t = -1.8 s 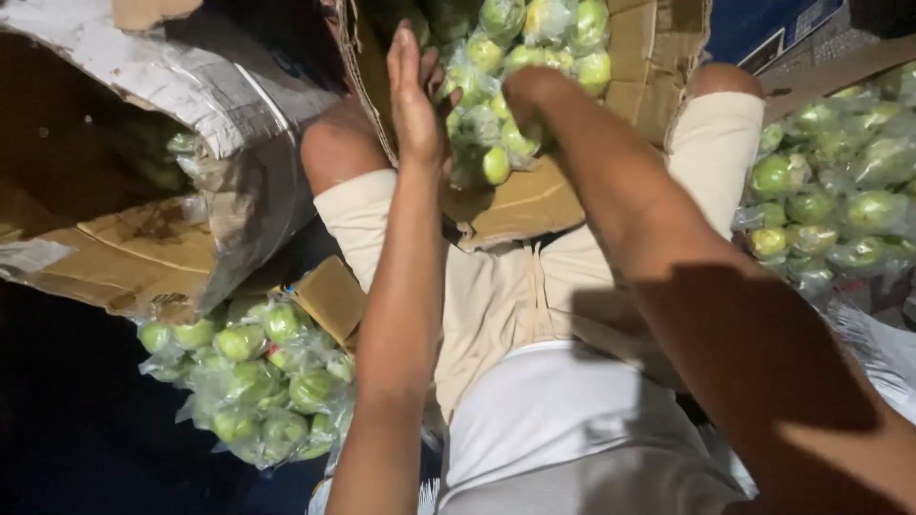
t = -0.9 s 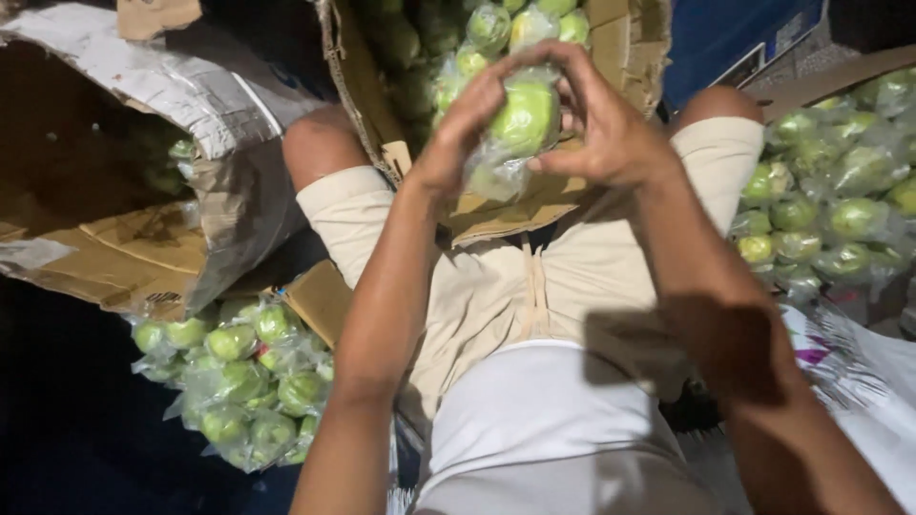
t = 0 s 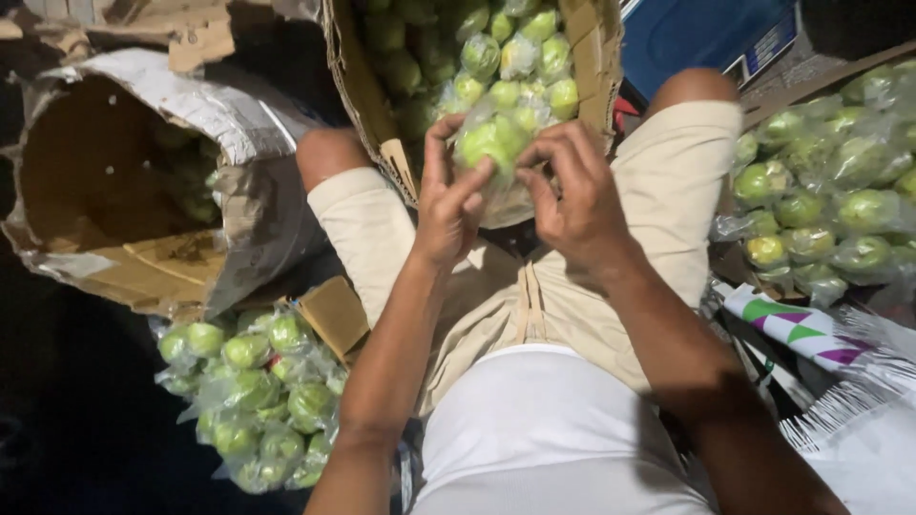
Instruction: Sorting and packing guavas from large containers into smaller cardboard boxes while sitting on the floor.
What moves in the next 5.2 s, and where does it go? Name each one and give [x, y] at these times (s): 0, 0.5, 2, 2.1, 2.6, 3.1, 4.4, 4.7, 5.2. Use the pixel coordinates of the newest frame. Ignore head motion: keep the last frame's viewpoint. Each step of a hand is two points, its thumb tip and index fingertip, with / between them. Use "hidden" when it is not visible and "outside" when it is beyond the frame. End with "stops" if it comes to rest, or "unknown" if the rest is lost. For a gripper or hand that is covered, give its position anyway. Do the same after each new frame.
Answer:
plastic-wrapped green guava: [492, 146] [487, 150] [511, 166] [523, 160] [566, 160] [723, 144] [528, 185] [373, 224] [292, 234]
left hand: [490, 159]/[464, 116] [459, 137]/[480, 116] [475, 137]/[469, 176] [487, 147]/[480, 169] [579, 287]/[581, 284] [489, 222]/[484, 210] [505, 260]/[455, 206] [350, 237]/[347, 194] [249, 246]/[298, 203]
right hand: [521, 161]/[521, 159] [559, 176]/[549, 166] [534, 162]/[525, 132] [571, 137]/[534, 114] [637, 122]/[553, 113] [779, 152]/[730, 104] [560, 137]/[525, 147] [438, 264]/[401, 205] [520, 214]/[509, 190]

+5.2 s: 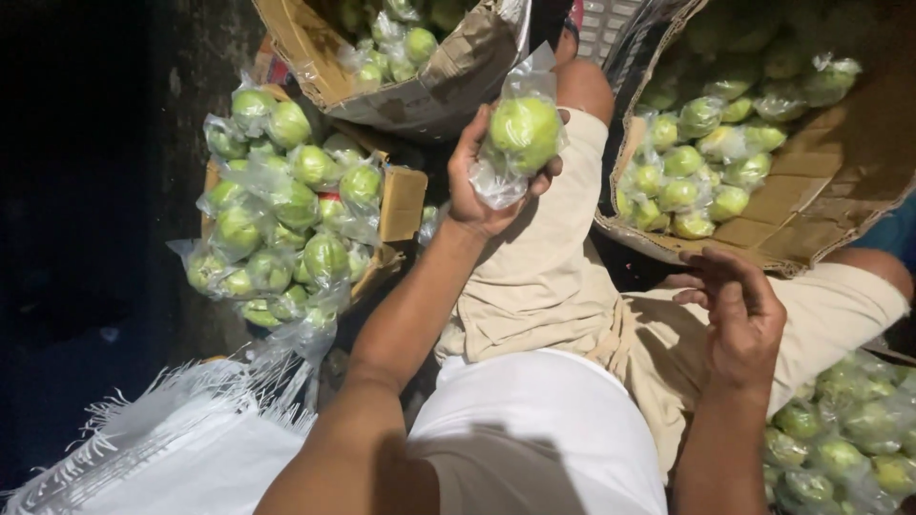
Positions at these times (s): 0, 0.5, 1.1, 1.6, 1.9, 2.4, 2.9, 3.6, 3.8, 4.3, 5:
plastic-wrapped green guava: [524, 133] [558, 174] [501, 95] [403, 38] [354, 17] hidden hidden hidden hidden hidden hidden
plastic-wrapped ridged green guava: hidden hidden hidden hidden hidden hidden hidden hidden [754, 81] [742, 223] [767, 267]
left hand: [485, 110]/[552, 113] [569, 183]/[563, 142] [478, 84]/[491, 54] [375, 19]/[417, 20] outside [691, 71]/[702, 40] [713, 46]/[680, 38] [720, 70]/[699, 61] [729, 72]/[705, 54] [758, 221]/[729, 197] [744, 245]/[771, 210]
right hand: [727, 282]/[709, 254] [724, 288]/[719, 261] [743, 280]/[744, 258] [748, 286]/[748, 266] [756, 278]/[759, 260] [804, 117]/[800, 110] [705, 83]/[726, 70] [704, 85]/[748, 39] [728, 81]/[775, 61] [751, 243]/[784, 193] [727, 308]/[803, 244]

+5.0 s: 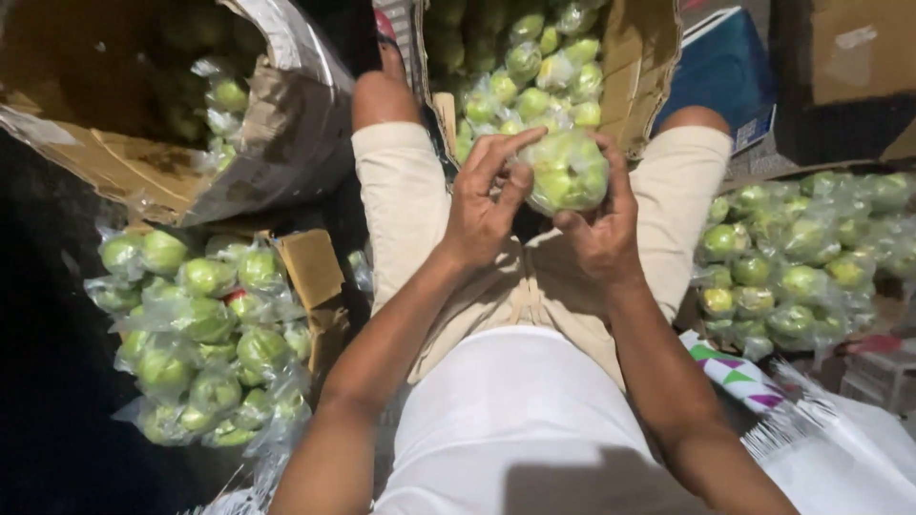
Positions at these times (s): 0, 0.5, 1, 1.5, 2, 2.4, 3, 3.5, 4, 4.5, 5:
plastic-wrapped ridged green guava: [567, 172] [562, 178] [549, 200] [547, 201] [553, 185] [611, 210] [717, 283] [723, 292] [318, 148] [191, 73] hidden
left hand: [525, 166]/[538, 124] [564, 231]/[534, 129] [556, 236]/[540, 167] [541, 197]/[543, 165] [520, 190]/[526, 161] [490, 180]/[504, 163] [494, 176]/[496, 162] [527, 192]/[523, 165] [284, 147]/[308, 127] [143, 84]/[149, 77] [532, 115]/[540, 78]
right hand: [561, 221]/[595, 136] [585, 205]/[585, 138] [589, 168]/[590, 172] [671, 150]/[635, 176] [543, 202]/[568, 146] [672, 177]/[574, 177] [752, 288]/[725, 274] [767, 295]/[725, 270] [645, 195]/[615, 157] [599, 56]/[588, 60] [542, 12]/outside

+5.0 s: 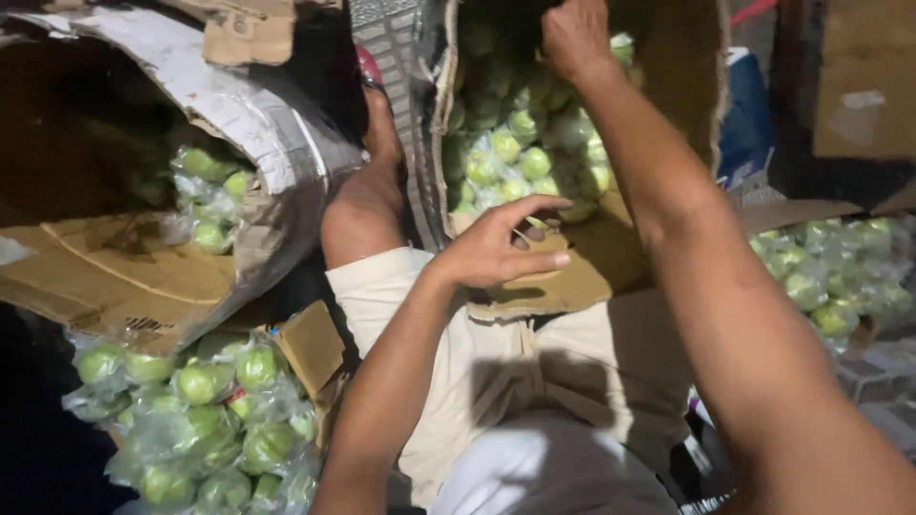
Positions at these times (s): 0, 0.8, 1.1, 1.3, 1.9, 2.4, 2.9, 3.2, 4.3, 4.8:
plastic-wrapped green guava: hidden [548, 155] [589, 247] [595, 261] [538, 282] [528, 310] [536, 306] [517, 300] [126, 252] [194, 197]
plastic-wrapped pale green guava: [620, 50] [620, 50] [620, 50] [620, 50] [620, 50] [620, 50] [620, 50] [620, 50] [620, 50] [599, 69]
left hand: [561, 250]/[565, 196] [534, 221]/[519, 149] [596, 396]/[605, 302] [618, 428]/[621, 329] [580, 414]/[572, 367] [567, 427]/[552, 370] [554, 395]/[556, 344] [551, 385]/[545, 327] [89, 267]/[88, 251] [551, 295]/[563, 223]
right hand: [541, 49]/[558, 25] [529, 224]/[558, 150] [664, 297]/[589, 290] [666, 304]/[586, 312] [613, 363]/[620, 339] [582, 394]/[588, 395] [603, 368]/[593, 362] [565, 343]/[569, 337] [538, 140]/[548, 125] [591, 29]/[587, 36]

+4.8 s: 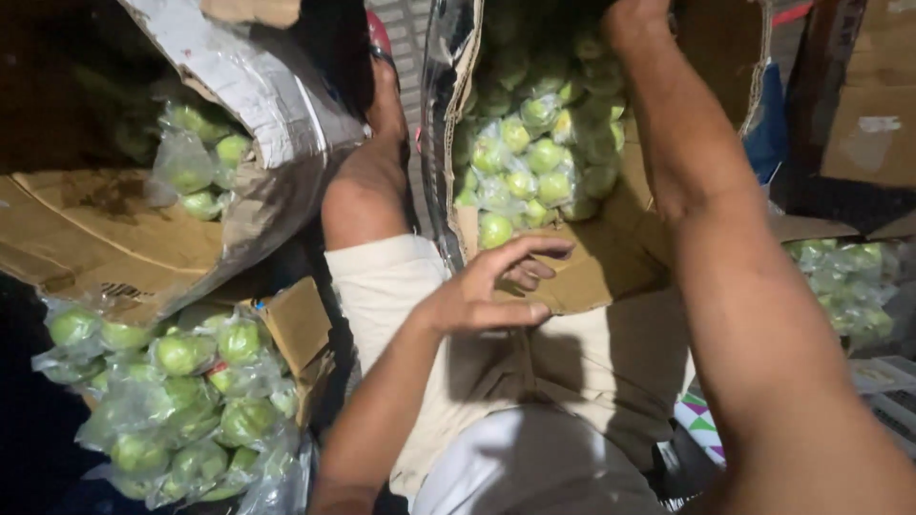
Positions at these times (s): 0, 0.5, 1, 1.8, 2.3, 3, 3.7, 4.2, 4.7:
plastic-wrapped pale green guava: [599, 89] [588, 93] [609, 332] [544, 350] [560, 308] [552, 316] [501, 278] [121, 169] [147, 182]
left hand: [544, 313]/[563, 238] [503, 241]/[506, 191] [581, 437]/[582, 361] [527, 374]/[546, 353] [528, 358]/[521, 369] [534, 354]/[519, 373] [478, 318]/[473, 279] [90, 218]/[94, 191] [538, 228]/[519, 163]
right hand: [608, 30]/[603, 36] [611, 101]/[614, 66] [577, 396]/[658, 360] [540, 458]/[607, 406] [608, 365]/[600, 327] [574, 406]/[603, 331] [559, 464]/[553, 374] [633, 283]/[617, 271] unknown

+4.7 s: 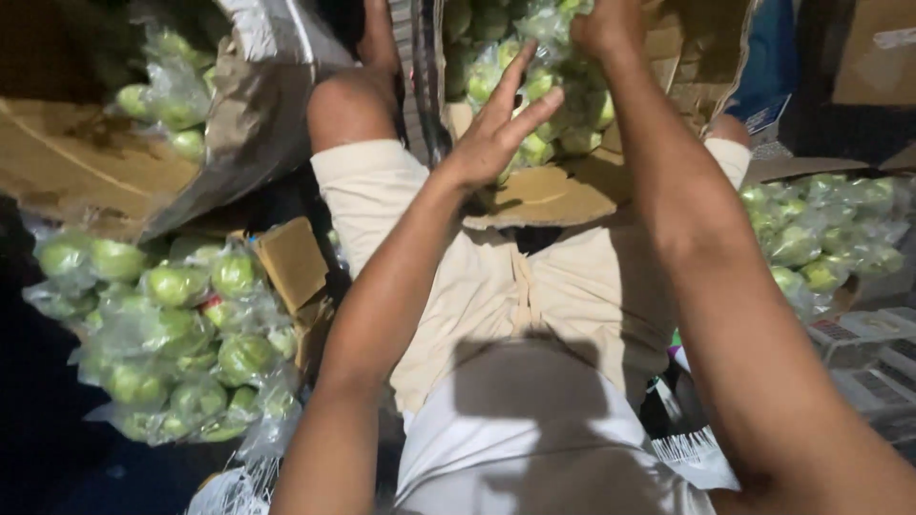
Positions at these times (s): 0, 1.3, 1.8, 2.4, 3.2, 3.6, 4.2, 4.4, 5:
plastic-wrapped darker green guava: hidden [583, 195] [570, 197] [538, 181] [176, 99] stops
pair of plastic-wrapped green guavas: hidden hidden hidden hidden hidden hidden [599, 196] [596, 239] [595, 257]
left hand: [557, 95]/[534, 40] [598, 264]/[614, 248] [566, 265]/[581, 233] [535, 248]/[519, 177] [489, 91]/[454, 17] [579, 90]/[566, 50] [585, 228]/[578, 133] [590, 293]/[570, 182] [554, 290]/[541, 207]

